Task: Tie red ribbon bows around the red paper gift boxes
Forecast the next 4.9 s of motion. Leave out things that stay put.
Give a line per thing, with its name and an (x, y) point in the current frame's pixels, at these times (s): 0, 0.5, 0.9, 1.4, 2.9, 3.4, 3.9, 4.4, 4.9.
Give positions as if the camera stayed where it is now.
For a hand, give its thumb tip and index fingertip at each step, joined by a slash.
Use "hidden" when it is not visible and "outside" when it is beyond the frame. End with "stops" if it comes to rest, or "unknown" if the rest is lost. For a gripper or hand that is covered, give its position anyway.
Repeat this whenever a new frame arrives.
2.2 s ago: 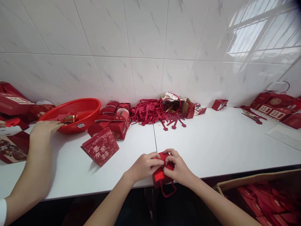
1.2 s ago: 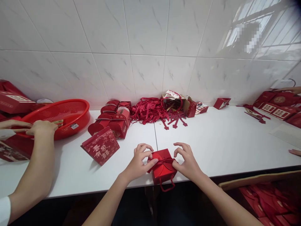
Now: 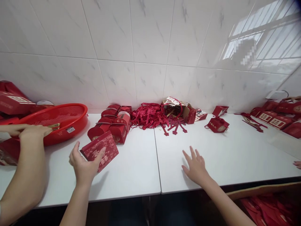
red triangular box with gold characters: (100, 151) (124, 165) (129, 169) stops
red handle strap: hidden hidden hidden hidden hidden (175, 131) (174, 135) (163, 186) (159, 190)
left hand: (104, 149)/(78, 142) (121, 162)/(116, 160) (126, 168)/(122, 166) (127, 168)/(126, 168) (126, 169)/(125, 168) (127, 168)/(126, 167) (127, 169)/(125, 166) (153, 196)/(151, 196) (160, 196)/(160, 199)
right hand: (186, 165)/(185, 152) (178, 170)/(178, 165) (173, 146)/(170, 146) (176, 130)/(174, 131) (172, 129)/(173, 125) (172, 131)/(173, 129) (172, 132)/(172, 133) (164, 178)/(165, 189) (160, 189)/(163, 191)

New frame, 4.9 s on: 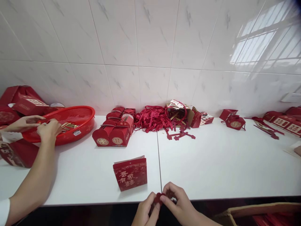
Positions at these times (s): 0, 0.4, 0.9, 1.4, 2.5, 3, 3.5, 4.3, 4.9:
red triangular box with gold characters: (131, 174) (131, 174) (131, 174) (131, 174) (135, 178) (136, 185) (138, 189) stops
red handle strap: (159, 198) (160, 202) (162, 207) (161, 201) (138, 178) (136, 178) (135, 185) (149, 184) (154, 193)
left hand: (160, 204)/(161, 207) (160, 208)/(162, 213) (158, 204)/(163, 201) (160, 199)/(161, 204) (128, 164)/(121, 153) (131, 171)/(131, 175) (139, 192)/(132, 185) (137, 192)/(132, 193) (138, 199)/(133, 200)
right hand: (160, 198)/(164, 199) (161, 201)/(161, 198) (162, 202)/(162, 200) (163, 199)/(165, 201) (136, 180)/(135, 177) (140, 177)/(136, 178) (140, 183)/(147, 169) (156, 194)/(158, 180) (163, 190)/(171, 186)

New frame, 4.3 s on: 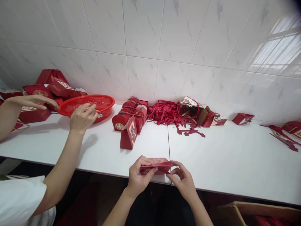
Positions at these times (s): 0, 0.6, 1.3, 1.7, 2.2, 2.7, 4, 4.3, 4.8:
red handle strap: (162, 165) (173, 168) (164, 170) (164, 170) (163, 169) (164, 171) (163, 171) (163, 173) (164, 184)
left hand: (154, 168)/(150, 167) (155, 173)/(152, 172) (155, 173)/(152, 173) (155, 174)/(152, 173) (154, 175)/(152, 173) (155, 175)/(152, 174) (155, 176)/(151, 173) (155, 175)/(151, 173) (158, 180)/(161, 169)
right hand: (168, 174)/(170, 163) (181, 167)/(190, 164) (163, 169)/(158, 167) (163, 169)/(158, 168) (162, 168)/(158, 169) (165, 170)/(160, 170) (163, 170)/(158, 169) (164, 173)/(159, 173) (165, 181)/(160, 180)

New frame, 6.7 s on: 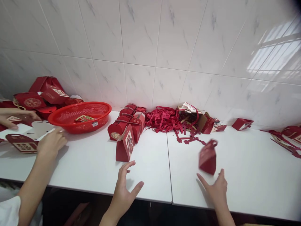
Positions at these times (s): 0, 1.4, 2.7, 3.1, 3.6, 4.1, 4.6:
red triangular box with couple picture: (125, 144) (125, 144) (125, 144) (125, 144) (154, 173) (162, 182) (162, 186)
red handle strap: hidden (186, 156) (163, 214) (162, 214) (162, 193) (162, 184) (164, 181)
left hand: (140, 180)/(135, 164) (144, 176)/(143, 170) (162, 200)/(160, 207) (131, 153)/(114, 145) (145, 164)/(133, 147) (156, 178)/(163, 168) (159, 178)/(163, 177)

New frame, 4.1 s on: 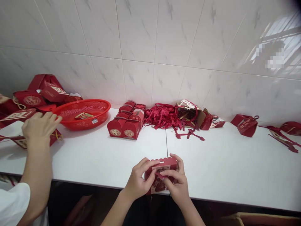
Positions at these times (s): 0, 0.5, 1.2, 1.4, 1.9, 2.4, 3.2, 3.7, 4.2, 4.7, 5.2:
red triangular box with couple picture: (160, 175) (160, 179) (165, 177) (164, 181) (162, 190) (161, 193) (161, 196) (161, 197) (160, 198) (160, 192) (160, 188)
red handle strap: (159, 176) (161, 174) (159, 178) (150, 179) (154, 191) (152, 197) (148, 194) (150, 195) (152, 201) (154, 200) (153, 191)
left hand: (154, 171)/(160, 162) (156, 171)/(160, 170) (155, 177)/(151, 171) (147, 180)/(146, 184) (155, 186)/(158, 173) (154, 192)/(163, 192) (150, 192)/(153, 192) (154, 192)/(155, 195) (155, 197)/(157, 200) (155, 196)/(156, 174) (156, 192)/(157, 173)
right hand: (163, 175)/(161, 175) (164, 173)/(161, 173) (169, 174)/(171, 173) (169, 176)/(170, 175) (162, 197)/(163, 195) (163, 199)/(164, 197) (163, 200)/(165, 195) (164, 198)/(165, 194) (164, 195)/(167, 192) (164, 193)/(167, 193) (164, 189)/(165, 189)

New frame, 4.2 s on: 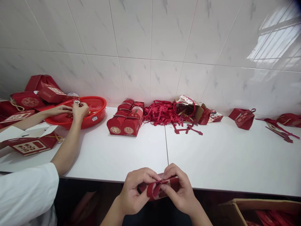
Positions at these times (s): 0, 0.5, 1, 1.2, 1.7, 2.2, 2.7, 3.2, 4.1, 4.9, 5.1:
red triangular box with couple picture: (159, 186) (159, 181) (159, 178) (160, 179) (161, 180) (176, 165) (243, 121) stops
small red box with gold emblem: (130, 126) (130, 126) (130, 126) (130, 126) (130, 126) (130, 126) (131, 124) (140, 134) (150, 154) stops
red handle strap: (152, 190) (153, 189) (153, 181) (155, 179) (156, 173) (172, 155) hidden hidden hidden hidden hidden
red satin ribbon: hidden hidden hidden hidden hidden hidden hidden hidden (177, 122) (188, 140) (200, 160)
left hand: (154, 187)/(157, 189) (154, 186)/(155, 165) (155, 183)/(156, 165) (155, 180)/(157, 163) (157, 175)/(160, 161) (149, 169)/(143, 149) (134, 135)/(124, 124) (139, 141)/(139, 133) (145, 171)/(140, 154) (140, 171)/(131, 153) (163, 205)/(168, 180)
right hand: (163, 185)/(165, 181) (163, 183)/(166, 182) (164, 179)/(164, 179) (164, 177)/(165, 178) (163, 172)/(166, 173) (179, 172)/(183, 161) (188, 164)/(195, 159) (179, 162)/(181, 154) (173, 124)/(176, 123) unknown

